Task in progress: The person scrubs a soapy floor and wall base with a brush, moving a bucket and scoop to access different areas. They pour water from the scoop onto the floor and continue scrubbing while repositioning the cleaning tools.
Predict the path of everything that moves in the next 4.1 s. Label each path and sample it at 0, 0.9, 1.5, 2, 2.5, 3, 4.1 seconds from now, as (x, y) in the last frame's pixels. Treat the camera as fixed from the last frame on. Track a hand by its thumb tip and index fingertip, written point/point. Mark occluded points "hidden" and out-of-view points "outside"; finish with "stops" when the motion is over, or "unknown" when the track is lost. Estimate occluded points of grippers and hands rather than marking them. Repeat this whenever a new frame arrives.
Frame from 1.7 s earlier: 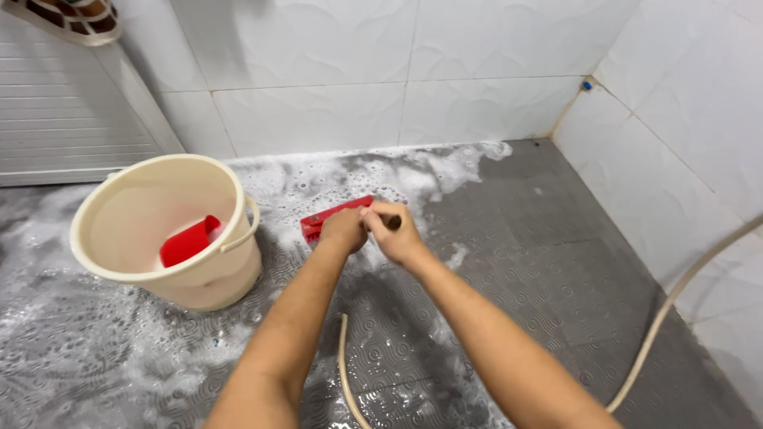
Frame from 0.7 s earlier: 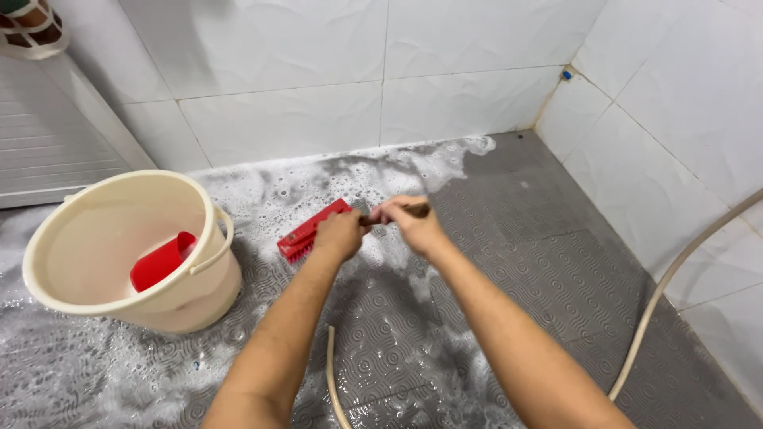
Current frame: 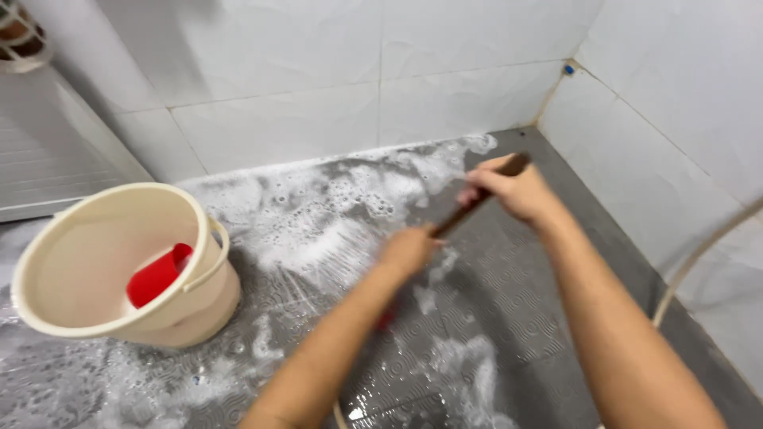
red scrub brush with wooden handle: (439, 231) (332, 211) (299, 191) (304, 188) (309, 166) (297, 166) (356, 218)
cream plastic bucket: (126, 267) (96, 262) (82, 264) (88, 263) (106, 259) (98, 257) (102, 249)
left hand: (439, 244)/(431, 235) (206, 253)/(167, 220) (215, 265)/(189, 219) (200, 271)/(198, 221) (210, 272)/(219, 220) (216, 268)/(216, 217) (243, 257)/(213, 210)
right hand: (466, 174)/(467, 189) (387, 193)/(388, 213) (359, 198)/(354, 215) (341, 210)/(341, 217) (339, 184)/(340, 191) (344, 160)/(341, 173) (406, 132)/(407, 150)

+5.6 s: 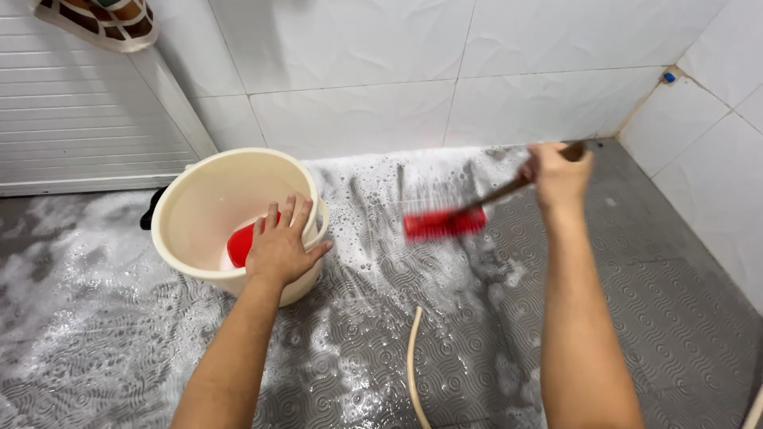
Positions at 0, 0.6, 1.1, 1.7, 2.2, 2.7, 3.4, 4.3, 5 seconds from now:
red scrub brush with wooden handle: (455, 217) (446, 238) (405, 235) (383, 221) (404, 235) (417, 267) (415, 205) (435, 218) (391, 235)
left hand: (330, 243)/(309, 199) (330, 241)/(305, 196) (331, 233)/(307, 192) (327, 233)/(306, 190) (299, 234)/(308, 188) (272, 252)/(296, 204) (311, 252)/(289, 211) (316, 241)/(295, 213) (316, 242)/(295, 213)
right hand: (534, 152)/(531, 164) (527, 177)/(531, 202) (474, 180)/(473, 201) (429, 193)/(423, 207) (482, 249)/(472, 258) (470, 239)/(460, 253) (464, 221)/(458, 225) (497, 212)/(487, 222) (446, 204)/(441, 225)

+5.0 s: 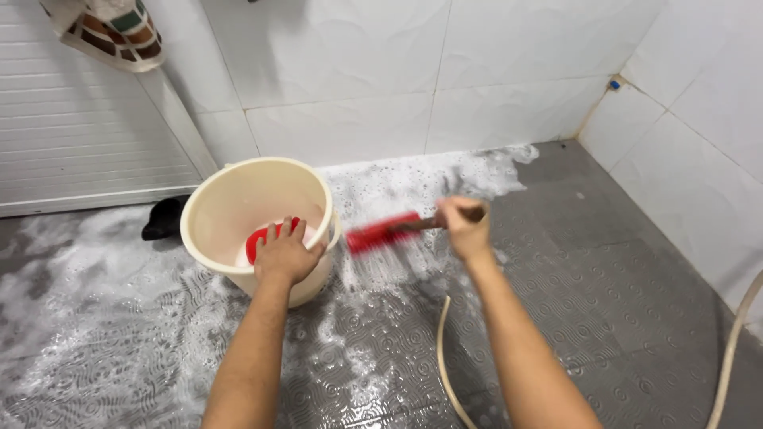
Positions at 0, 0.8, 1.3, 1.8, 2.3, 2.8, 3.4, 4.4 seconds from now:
red scrub brush with wooden handle: (393, 230) (482, 207) (510, 238) (527, 240) (529, 236) (537, 241) (545, 248) (559, 255)
cream plastic bucket: (260, 229) (279, 220) (350, 212) (363, 201) (364, 206) stops
left hand: (322, 242)/(301, 217) (347, 231)/(344, 213) (407, 233)/(404, 211) (422, 221)/(423, 192) (424, 225)/(425, 195) (428, 226)/(428, 195) (425, 228)/(424, 197) (420, 227)/(414, 196)
right hand: (442, 200)/(438, 219) (551, 137)/(557, 158) (596, 199)/(588, 217) (618, 198)/(615, 214) (609, 198)/(601, 214) (631, 191)/(623, 207) (620, 182)/(615, 203) (636, 188)/(632, 206)

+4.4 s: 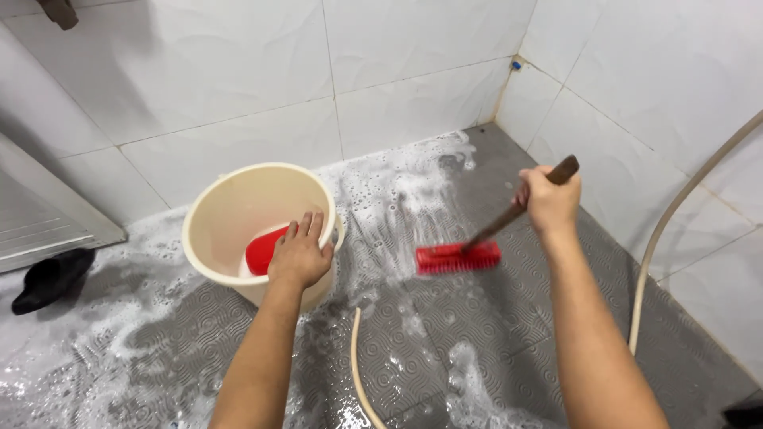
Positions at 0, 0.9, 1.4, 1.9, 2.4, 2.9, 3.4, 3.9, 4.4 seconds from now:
red scrub brush with wooden handle: (466, 250) (454, 187) (407, 192) (412, 185) (402, 197) (379, 193) (374, 191) (371, 181) (383, 161)
left hand: (327, 245)/(317, 212) (329, 243)/(317, 211) (328, 244)/(318, 212) (330, 243)/(320, 209) (332, 234)/(324, 204) (332, 233)/(324, 202) (330, 232)/(322, 202) stops
right hand: (523, 175)/(522, 193) (494, 192)/(490, 195) (464, 194)/(456, 204) (452, 192)/(447, 201) (453, 172)/(449, 186) (432, 152)/(425, 159) (405, 157)/(404, 166) (425, 173)/(418, 172) (423, 180)/(422, 176)

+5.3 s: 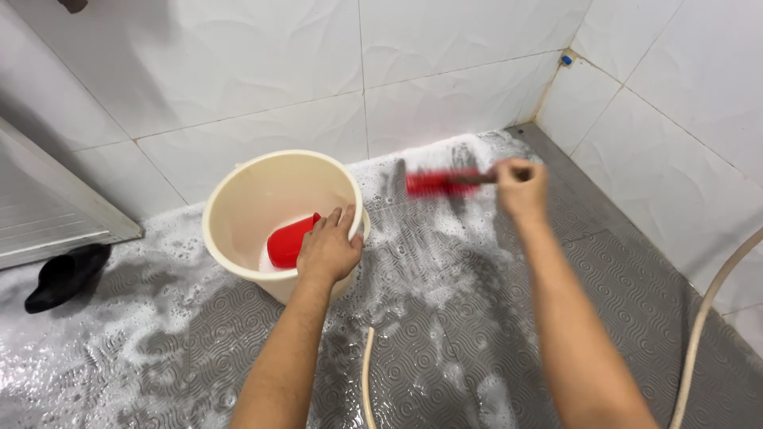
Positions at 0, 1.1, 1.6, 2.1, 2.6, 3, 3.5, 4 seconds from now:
red scrub brush with wooden handle: (451, 181) (437, 176) (431, 162) (438, 168) (431, 191) (461, 252) (469, 251) (452, 207)
right hand: (500, 165)/(492, 176) (472, 182)/(467, 185) (468, 178)/(464, 188) (469, 172)/(463, 180) (483, 181)/(478, 194) (525, 163)/(521, 183) (503, 165)/(505, 182) (511, 176)/(503, 192)

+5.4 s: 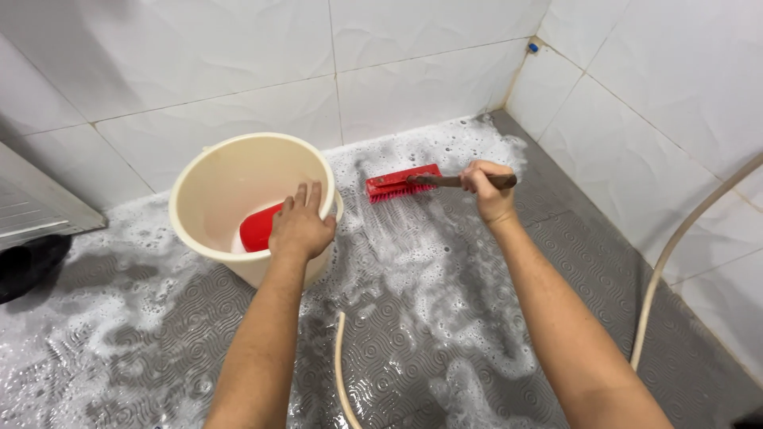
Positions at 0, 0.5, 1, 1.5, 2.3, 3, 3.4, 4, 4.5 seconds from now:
red scrub brush with wooden handle: (412, 181) (421, 185) (448, 243) (438, 243) (397, 171) (462, 199) (457, 165) (467, 186) (481, 162)
left hand: (330, 216)/(317, 180) (336, 218)/(337, 182) (335, 218)/(335, 183) (332, 216)/(330, 179) (330, 217)/(329, 180) stops
right hand: (472, 170)/(469, 188) (462, 186)/(456, 198) (533, 177)/(523, 193) (523, 160)/(515, 174) (439, 198)/(442, 209) (530, 160)/(527, 174) (512, 175)/(515, 185) (508, 175)/(517, 187) (507, 192)/(517, 197)

